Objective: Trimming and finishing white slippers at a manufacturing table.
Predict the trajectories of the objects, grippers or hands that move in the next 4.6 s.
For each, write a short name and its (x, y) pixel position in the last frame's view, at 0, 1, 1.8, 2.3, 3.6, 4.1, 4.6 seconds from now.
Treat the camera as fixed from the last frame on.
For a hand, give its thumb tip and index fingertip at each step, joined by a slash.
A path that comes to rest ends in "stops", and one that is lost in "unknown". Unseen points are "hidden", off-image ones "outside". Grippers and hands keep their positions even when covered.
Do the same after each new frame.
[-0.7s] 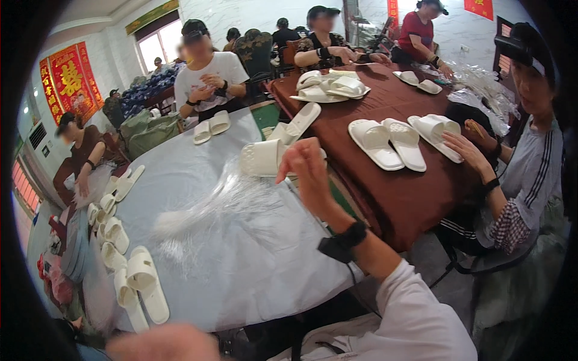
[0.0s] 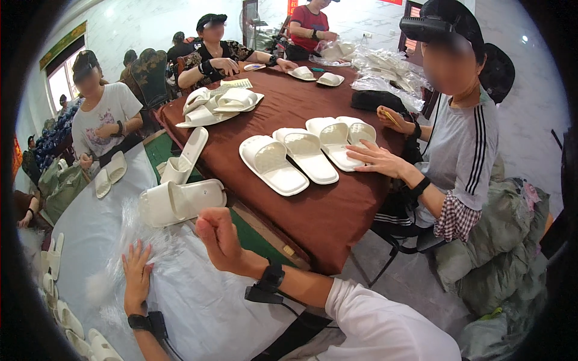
white slipper: (334, 143) (229, 225) (212, 200) (189, 277) (170, 341) (175, 332) (190, 328)
white slipper: (360, 135) (231, 255) (230, 243) hidden (190, 284) (195, 286) (195, 286)
left hand: (150, 263)/(148, 247) (195, 276)/(190, 252) (188, 223)/(195, 189) (145, 220)/(143, 207) (140, 301)/(131, 291) (172, 317)/(148, 300) (166, 301)/(148, 286)
right hand: (196, 224)/(200, 220) (181, 291)/(178, 285) (184, 282)/(179, 275) (182, 275)/(182, 267) (189, 276)/(199, 280) (195, 231)/(210, 231) (183, 239)/(182, 244)

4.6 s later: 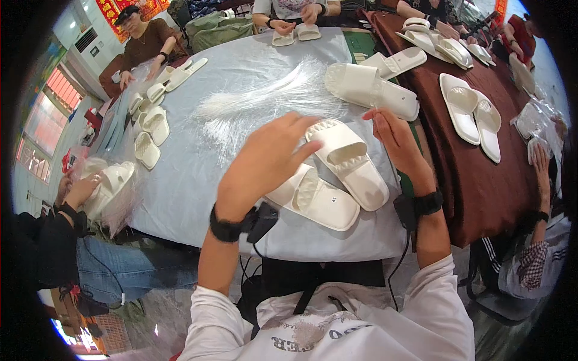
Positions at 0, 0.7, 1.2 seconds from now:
left hand: (320, 154)/(310, 130) (322, 127)/(323, 126) (317, 144)/(324, 137)
right hand: (377, 118)/(367, 122) (359, 165)/(363, 167) (346, 153)/(346, 152)

